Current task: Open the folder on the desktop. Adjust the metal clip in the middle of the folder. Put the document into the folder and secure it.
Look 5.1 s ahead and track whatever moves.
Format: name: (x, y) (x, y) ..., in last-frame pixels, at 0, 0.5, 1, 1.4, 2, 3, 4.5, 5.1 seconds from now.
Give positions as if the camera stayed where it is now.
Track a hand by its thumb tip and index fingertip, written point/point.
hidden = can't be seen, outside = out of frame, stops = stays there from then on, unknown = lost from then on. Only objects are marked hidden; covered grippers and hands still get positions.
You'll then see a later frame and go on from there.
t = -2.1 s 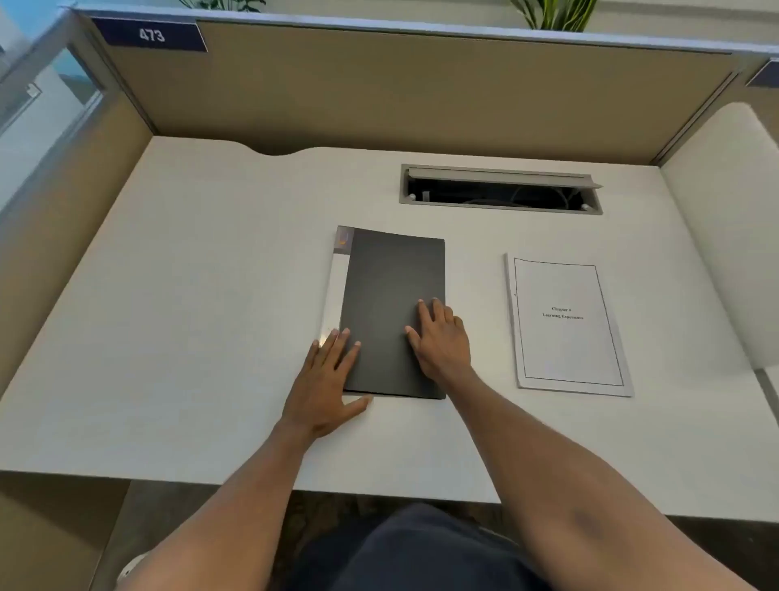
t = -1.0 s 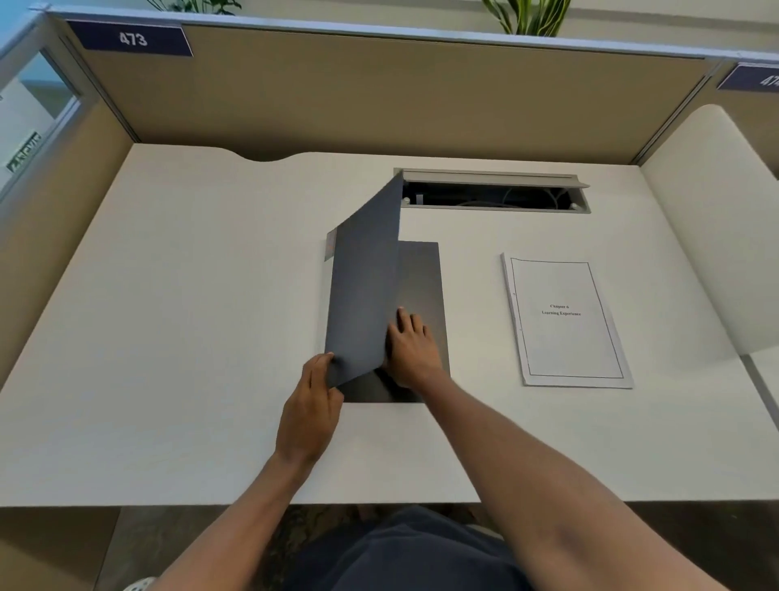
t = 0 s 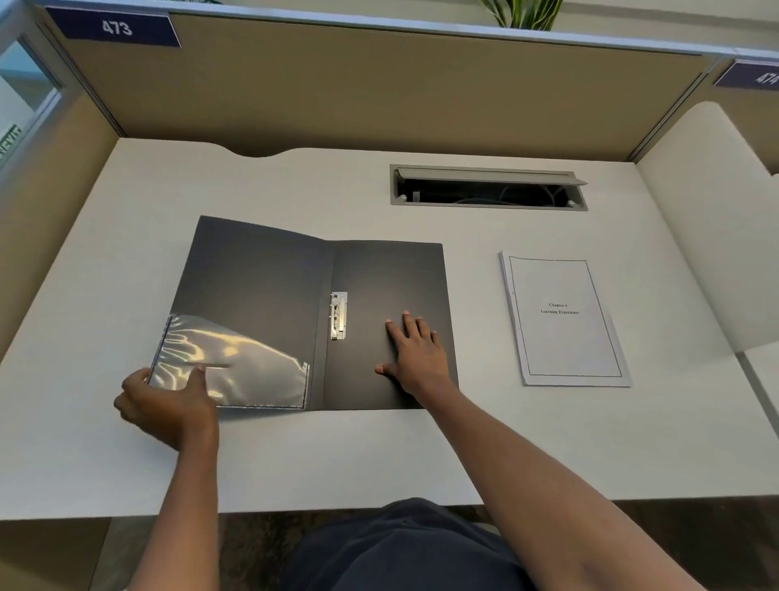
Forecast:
left hand: (205, 371)/(156, 374) (301, 347)/(274, 326) (351, 348)/(304, 307) (336, 340)/(303, 308) (332, 339)/(304, 308) (352, 349)/(305, 308) (348, 344)/(317, 303) (477, 312)/(458, 296)
right hand: (378, 364)/(392, 318) (378, 364)/(392, 317) (364, 348)/(385, 318) (333, 325)/(373, 302) (332, 329)/(372, 302) (340, 283)/(335, 287) (373, 295)/(379, 274) (518, 301)/(530, 283)

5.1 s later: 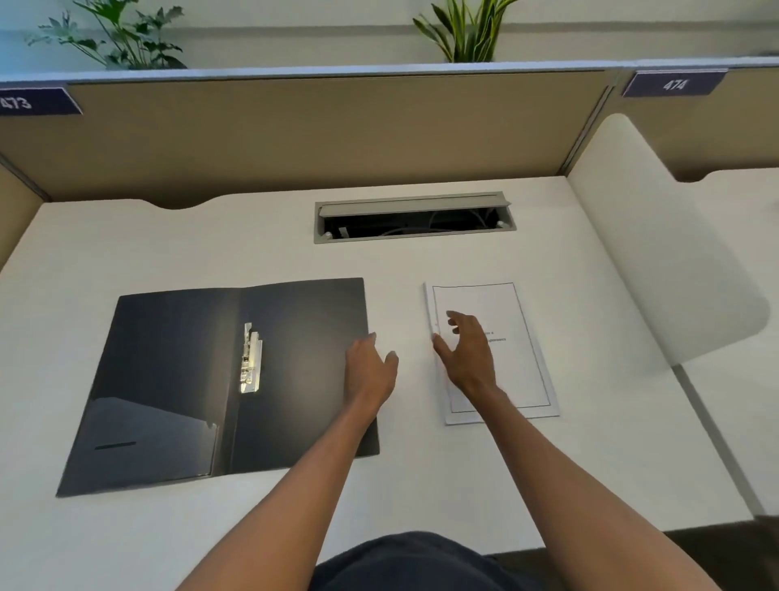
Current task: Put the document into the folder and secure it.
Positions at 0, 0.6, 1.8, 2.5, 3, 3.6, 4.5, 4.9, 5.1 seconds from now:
white printed document: (489, 349) (495, 347) (491, 348) (450, 346) (385, 352) (334, 362) (348, 365) stops
left hand: (391, 352)/(376, 335) (456, 364)/(435, 350) (444, 361)/(440, 358) (395, 359)/(393, 355) (308, 360)/(304, 350) (253, 411)/(235, 342) (277, 399)/(270, 344) (272, 317)/(278, 308) (276, 303)/(276, 313)
right hand: (436, 336)/(449, 315) (531, 348)/(547, 342) (521, 360)/(542, 349) (503, 343)/(503, 352) (436, 349)/(432, 345) (384, 358)/(379, 353) (394, 354)/(394, 354) (393, 355)/(401, 365) (399, 358)/(401, 355)

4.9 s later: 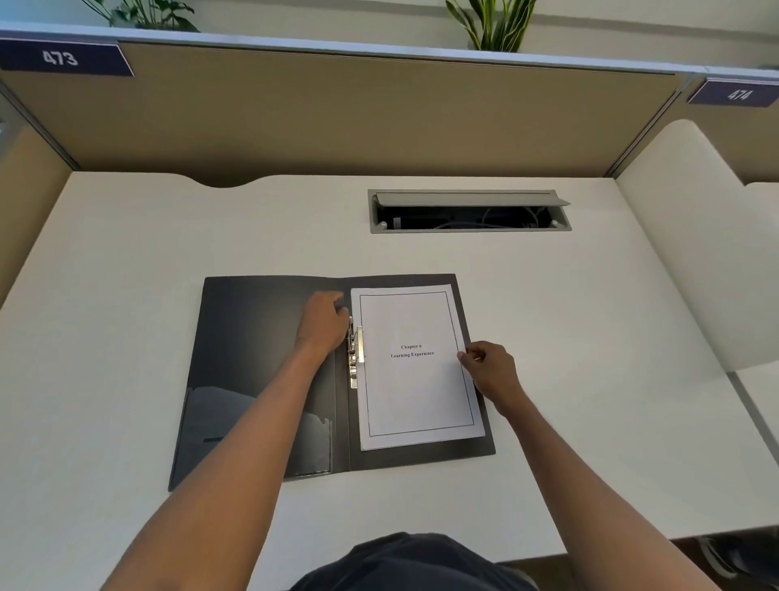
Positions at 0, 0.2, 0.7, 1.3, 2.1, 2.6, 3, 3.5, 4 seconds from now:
left hand: (340, 311)/(342, 301) (342, 295)/(344, 307) (347, 291)/(360, 294) (346, 288)/(354, 290) (352, 288)/(357, 291) (351, 289)/(353, 281) (349, 291)/(352, 284) (349, 296)/(354, 290) (348, 313)/(344, 320)
right hand: (463, 354)/(469, 364) (468, 358)/(467, 354) (475, 364)/(470, 367) (480, 425)/(479, 423) (480, 414)/(477, 409) (470, 381)/(470, 377) (454, 376)/(467, 353) (449, 387)/(456, 350) (452, 387)/(457, 349)

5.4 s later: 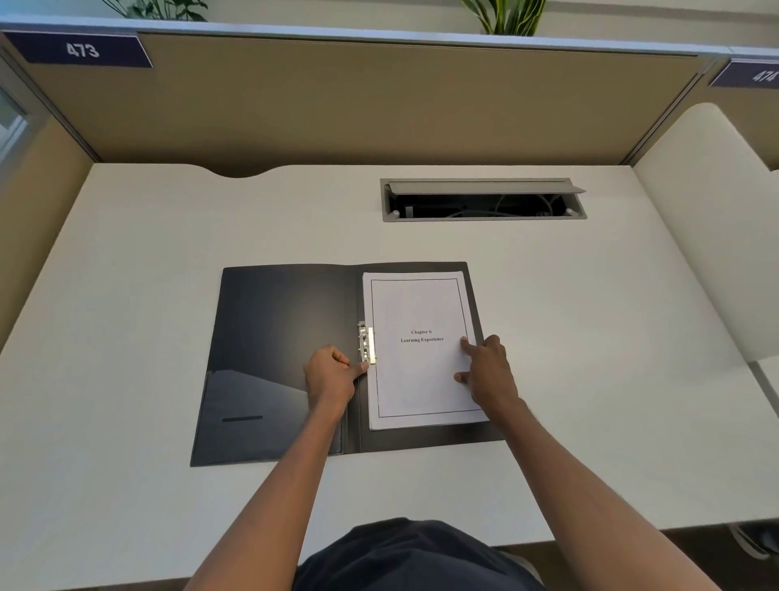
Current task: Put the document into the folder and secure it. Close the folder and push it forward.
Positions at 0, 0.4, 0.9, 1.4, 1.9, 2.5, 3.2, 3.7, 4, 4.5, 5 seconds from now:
black clip folder: (347, 357) (347, 357) (347, 357) (347, 357) (347, 357) (348, 357) (356, 355) (415, 367) (420, 351) (432, 353) (428, 351)
left hand: (369, 363)/(350, 368) (366, 364)/(350, 371) (364, 376)/(360, 379) (369, 395)/(368, 396) (279, 343)/(264, 327) (236, 336)/(209, 340) (235, 266)/(252, 288) (342, 305)/(360, 296) (398, 342)/(394, 310) (422, 364)/(415, 329) (422, 364)/(414, 331)
right hand: (467, 377)/(469, 338) (466, 377)/(468, 339) (460, 374)/(470, 337) (465, 374)/(480, 341) (406, 389)/(413, 356) (392, 407)/(402, 370) (387, 402)/(398, 367) (348, 313)/(367, 260) (442, 322)/(447, 277) (481, 363)/(492, 339) (459, 375)/(477, 345)

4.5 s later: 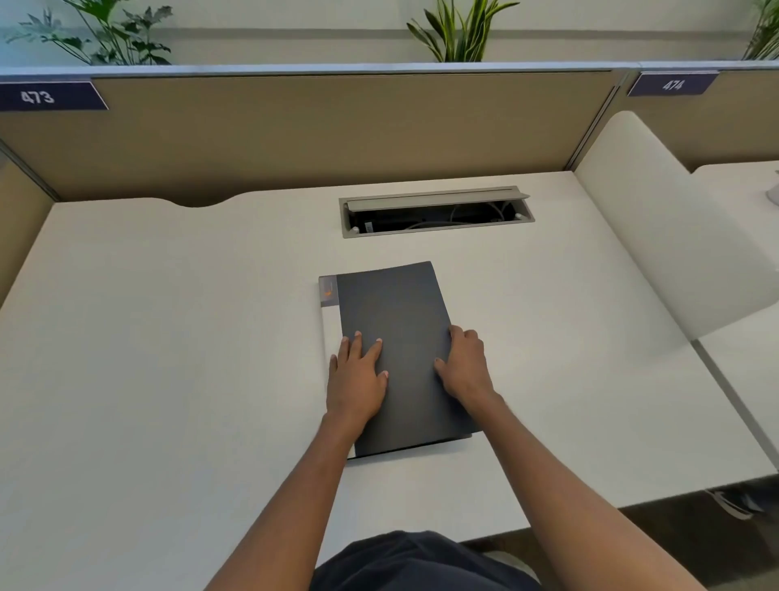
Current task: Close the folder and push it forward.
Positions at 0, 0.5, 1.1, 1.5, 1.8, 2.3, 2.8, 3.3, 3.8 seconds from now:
black clip folder: (393, 357) (391, 356) (393, 358) (392, 356) (388, 353) (326, 330) (285, 263) (284, 248) (279, 247)
left hand: (384, 368)/(376, 335) (385, 368)/(376, 338) (355, 369)/(329, 344) (337, 355)/(331, 345) (328, 357)/(323, 345) (277, 335)/(270, 325) (243, 265)/(224, 254) (245, 248)/(227, 241) (243, 256)/(227, 245)
right hand: (439, 362)/(449, 338) (421, 376)/(437, 345) (411, 380)/(420, 346) (428, 368)/(427, 345) (428, 353)/(445, 334) (361, 329)/(383, 303) (314, 266)/(336, 250) (314, 254)/(336, 240) (305, 255)/(321, 242)

